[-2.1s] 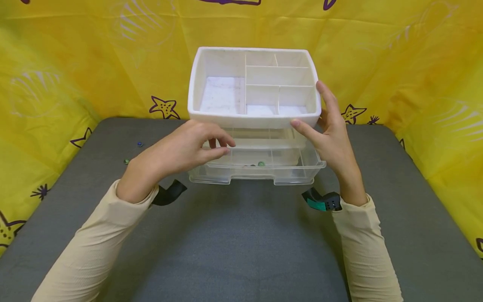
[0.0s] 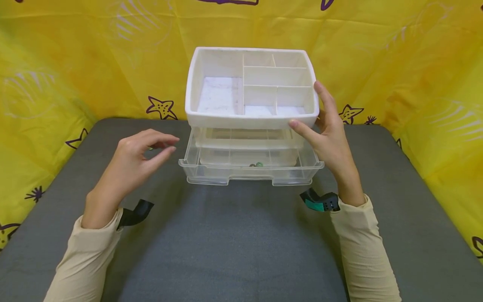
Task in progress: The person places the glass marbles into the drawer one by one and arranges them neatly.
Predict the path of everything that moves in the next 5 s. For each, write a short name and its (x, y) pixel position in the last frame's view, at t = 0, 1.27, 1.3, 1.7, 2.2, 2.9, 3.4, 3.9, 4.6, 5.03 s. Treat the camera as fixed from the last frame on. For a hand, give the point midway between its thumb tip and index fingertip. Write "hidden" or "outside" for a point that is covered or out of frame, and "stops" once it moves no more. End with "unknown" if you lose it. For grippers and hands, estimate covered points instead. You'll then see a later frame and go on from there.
left hand: (171, 147) (153, 145) (152, 146) (148, 148) (144, 151) (139, 158) (139, 163) (140, 165) (146, 164) (149, 160)

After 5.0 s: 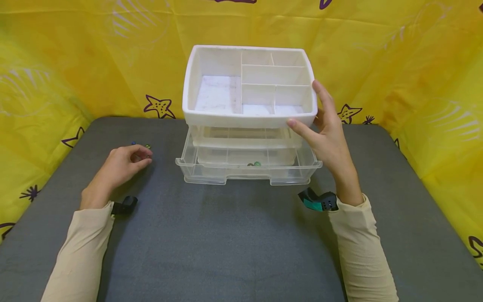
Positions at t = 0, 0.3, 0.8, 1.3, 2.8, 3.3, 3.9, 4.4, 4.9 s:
reddish-brown glass marble: hidden hidden hidden hidden (159, 140) (159, 135) (174, 129) (193, 130) (212, 136)
left hand: (146, 159) (147, 157) (150, 154) (152, 150) (159, 142) (160, 136) (174, 132) (193, 134) (211, 138)

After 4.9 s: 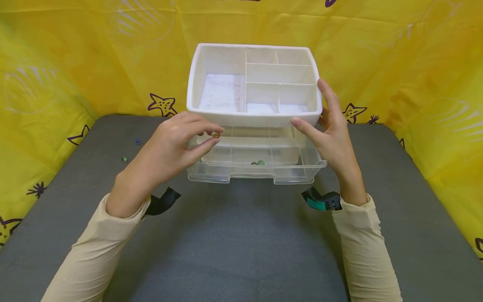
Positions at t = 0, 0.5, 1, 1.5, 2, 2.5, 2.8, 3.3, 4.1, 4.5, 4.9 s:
reddish-brown glass marble: (216, 135) (227, 140) (231, 147) (231, 152) (232, 160) (239, 164) (239, 164) (239, 164) hidden hidden hidden
left hand: (215, 137) (228, 143) (231, 151) (228, 156) (229, 157) (222, 142) (210, 135) (193, 132) (167, 141) (158, 145) (151, 147)

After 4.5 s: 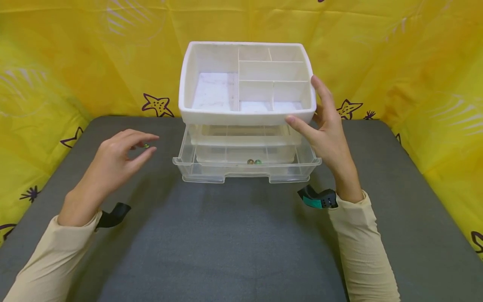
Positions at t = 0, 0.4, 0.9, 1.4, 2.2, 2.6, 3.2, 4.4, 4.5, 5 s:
left hand: (151, 146) (144, 149) (138, 149) (133, 153) (125, 153) (120, 155) (119, 163) (131, 160) (132, 160) (139, 156)

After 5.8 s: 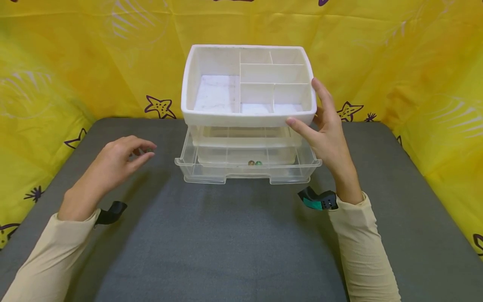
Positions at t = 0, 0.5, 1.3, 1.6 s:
left hand: (149, 154) (154, 152) (167, 145) (170, 141)

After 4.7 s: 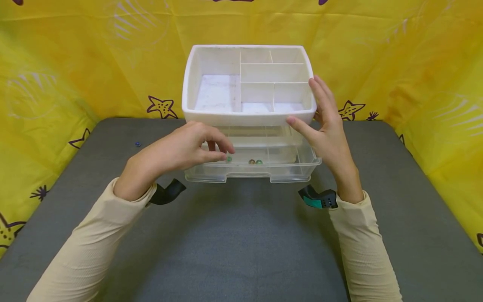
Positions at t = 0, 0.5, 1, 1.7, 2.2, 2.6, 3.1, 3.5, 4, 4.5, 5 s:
green glass marble: (229, 159) (245, 162) stops
left hand: (225, 158) (225, 150) (215, 138) (194, 130) (184, 129) (175, 132) (167, 134) (162, 137) (158, 140) (156, 144) (152, 146)

